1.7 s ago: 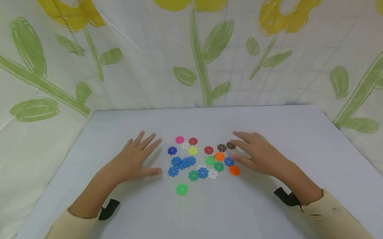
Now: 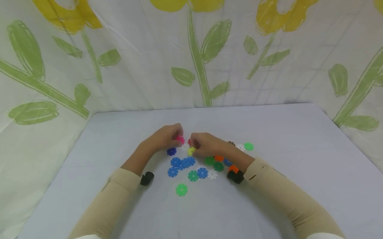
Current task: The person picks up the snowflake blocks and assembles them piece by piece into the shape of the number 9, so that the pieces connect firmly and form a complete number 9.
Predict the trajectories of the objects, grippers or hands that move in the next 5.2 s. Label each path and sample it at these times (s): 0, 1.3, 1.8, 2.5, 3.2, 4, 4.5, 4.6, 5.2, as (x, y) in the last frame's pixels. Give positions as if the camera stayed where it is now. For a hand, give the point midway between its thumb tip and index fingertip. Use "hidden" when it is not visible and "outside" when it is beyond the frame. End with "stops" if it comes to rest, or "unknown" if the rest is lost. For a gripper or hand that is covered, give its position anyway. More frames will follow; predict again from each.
pink snowflake block: (180, 140) (188, 165) (190, 180) (184, 178) (186, 193) (187, 196) (182, 182) (178, 175) (174, 164)
yellow snowflake block: (191, 151) (197, 162) (197, 177) (194, 173) (196, 188) (197, 190) (193, 177) (189, 169) (186, 160)
dark blue snowflake block: (171, 151) (171, 151) (171, 151) (171, 151) (171, 151) (173, 151) (173, 149) (176, 145) (197, 157)
left hand: (179, 141) (187, 167) (185, 182) (191, 178) (193, 192) (195, 195) (188, 181) (185, 174) (180, 167)
right hand: (191, 151) (196, 162) (196, 177) (192, 165) (171, 148) (171, 151) (171, 148) (174, 146) (194, 158)

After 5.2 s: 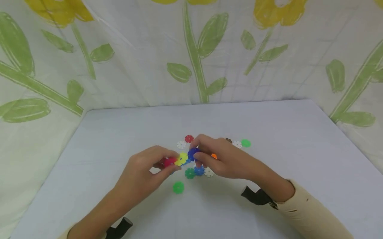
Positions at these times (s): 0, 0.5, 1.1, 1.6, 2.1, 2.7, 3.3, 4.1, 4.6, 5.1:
pink snowflake block: (170, 162) (175, 168) (174, 178) (174, 184) (173, 190) (177, 189) (180, 184) (180, 193) (181, 197) (181, 201)
yellow snowflake block: (182, 159) (187, 166) (185, 178) (181, 192) (179, 183) (180, 179) (181, 177) (182, 182) (183, 185) (183, 189)
dark blue snowflake block: (194, 155) (199, 161) (193, 174) (187, 181) (185, 172) (186, 169) (185, 165) (186, 169) (188, 172) (188, 177)
red snowflake block: (205, 146) (205, 146) (205, 146) (205, 146) (205, 147) (204, 147) (201, 144) (195, 161) (197, 167) (194, 173)
left hand: (176, 165) (181, 172) (181, 183) (183, 186) (181, 176) (181, 172) (180, 169) (181, 172) (182, 175) (182, 179)
right hand: (191, 156) (196, 165) (192, 179) (187, 188) (196, 160) (203, 148) (198, 149) (193, 167) (192, 168) (193, 171)

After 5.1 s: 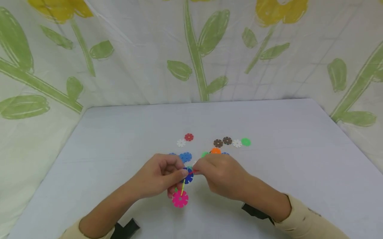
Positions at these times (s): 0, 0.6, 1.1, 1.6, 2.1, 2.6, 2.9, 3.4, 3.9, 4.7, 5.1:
pink snowflake block: (180, 199) (181, 197) (180, 195) (182, 183) (176, 182) (171, 181) (169, 183) (169, 192) (175, 194) (184, 197) (183, 197)
yellow snowflake block: (183, 188) (182, 189) (180, 189) (180, 182) hidden hidden hidden (173, 190) (176, 190) stops
dark blue snowflake block: (187, 175) (183, 176) (180, 174) (176, 170) (171, 164) (172, 164) (173, 166) (176, 174) (174, 196) (175, 180) (173, 179)
red snowflake block: (193, 172) (190, 169) (188, 169) (184, 164) (182, 161) (185, 161) (185, 163) (186, 172) (185, 194) (179, 171) (177, 168)
red snowflake block: (189, 137) (189, 137) (189, 137) (194, 140) (193, 143) (195, 156) (195, 158) (195, 166) (192, 192) (184, 162) (181, 158)
left hand: (182, 178) (189, 176) (186, 174) (184, 168) (181, 165) (183, 165) (184, 168) (187, 177) (192, 195) (181, 164) (179, 161)
right hand: (193, 169) (190, 172) (190, 143) (192, 141) (192, 149) (195, 164) (194, 165) (195, 174) (192, 199) (199, 153) (212, 153)

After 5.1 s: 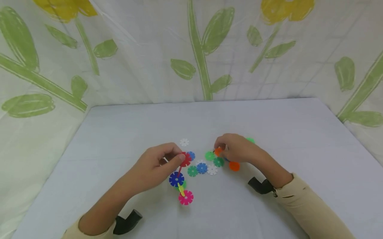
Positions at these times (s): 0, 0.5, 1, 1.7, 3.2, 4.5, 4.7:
dark blue snowflake block: (177, 179) (177, 179) (177, 181) (178, 183) (176, 186) (169, 168) (168, 169)
orange snowflake block: (218, 151) (219, 151) (207, 149) (198, 157) (193, 164) (191, 166) (192, 168)
orange snowflake block: (235, 166) (235, 166) (235, 166) hidden hidden (222, 166) (214, 165)
left hand: (182, 161) (181, 160) (183, 161) (183, 163) (191, 168) stops
right hand: (216, 152) (217, 152) (204, 155) (198, 160) (200, 162) (220, 167) (215, 172)

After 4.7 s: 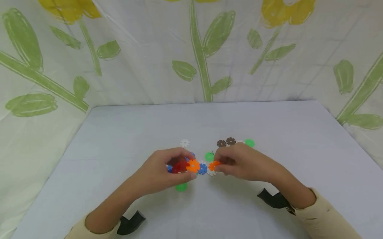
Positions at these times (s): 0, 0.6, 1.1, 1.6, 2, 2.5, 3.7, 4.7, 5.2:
pink snowflake block: hidden hidden (177, 194) (173, 196) (186, 204) (199, 204) (199, 202) (196, 210) (201, 209)
yellow snowflake block: hidden hidden (174, 197) (171, 197) (181, 200) (191, 198) (192, 197) (190, 205) (194, 205)
dark blue snowflake block: (169, 169) hidden hidden hidden (177, 194) (184, 190) (184, 190) (182, 197) (185, 197)
red snowflake block: (176, 169) (179, 176) (180, 177) (181, 179) (182, 181) (183, 183) (183, 181) (183, 187) (184, 187)
red snowflake block: (183, 166) (186, 172) (186, 176) (184, 176) (179, 176) (180, 168) (182, 173) (182, 178) (183, 179)
orange snowflake block: (193, 167) (198, 173) (196, 177) (196, 178) (188, 176) (184, 164) hidden hidden hidden
orange snowflake block: (214, 165) (209, 172) (205, 175) (204, 175) (197, 171) (192, 158) (191, 151) (193, 157) (192, 158)
brown snowflake block: (221, 143) (221, 143) (221, 143) (221, 143) (221, 143) (221, 143) (207, 151) (204, 157) (200, 157)
left hand: (193, 169) (198, 178) (195, 182) (195, 183) (194, 178) (192, 163) (190, 157) (193, 161) (193, 163)
right hand: (215, 172) (206, 178) (202, 180) (199, 180) (203, 169) (219, 144) (205, 155) (200, 159) (198, 160)

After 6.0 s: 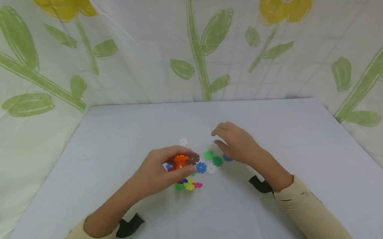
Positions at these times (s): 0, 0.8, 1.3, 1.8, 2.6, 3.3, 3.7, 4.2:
pink snowflake block: (197, 185) (195, 177) (194, 176) (190, 177) (184, 183) (182, 188) (192, 180) (183, 178)
yellow snowflake block: (189, 184) (187, 176) (186, 175) (183, 178) (176, 183) (175, 187) (184, 183) (175, 179)
dark blue snowflake block: (184, 181) (180, 174) (179, 172) hidden hidden (172, 183) (170, 180) (167, 177)
red snowflake block: (172, 169) (168, 163) (166, 163) (166, 166) (164, 168) (162, 170) (159, 168) (156, 166)
orange snowflake block: (178, 164) (172, 160) (170, 159) (172, 164) (170, 167) (169, 168) (171, 169) (161, 162)
orange snowflake block: (181, 160) (175, 155) (174, 154) (177, 158) (177, 161) (176, 162) (175, 164) (164, 156)
brown snowflake block: (193, 159) (188, 154) (186, 153) (189, 157) (188, 160) (187, 162) (184, 161) (176, 151)
brown snowflake block: (229, 140) (230, 143) (222, 138) (204, 155) (198, 160) (197, 161) (194, 157) (187, 148)
left hand: (193, 163) (188, 158) (186, 156) (189, 161) (189, 164) (188, 166) (187, 164) (177, 154)
right hand: (211, 141) (228, 145) (221, 141) (206, 160) (199, 166) (194, 169) (196, 162) (205, 168)

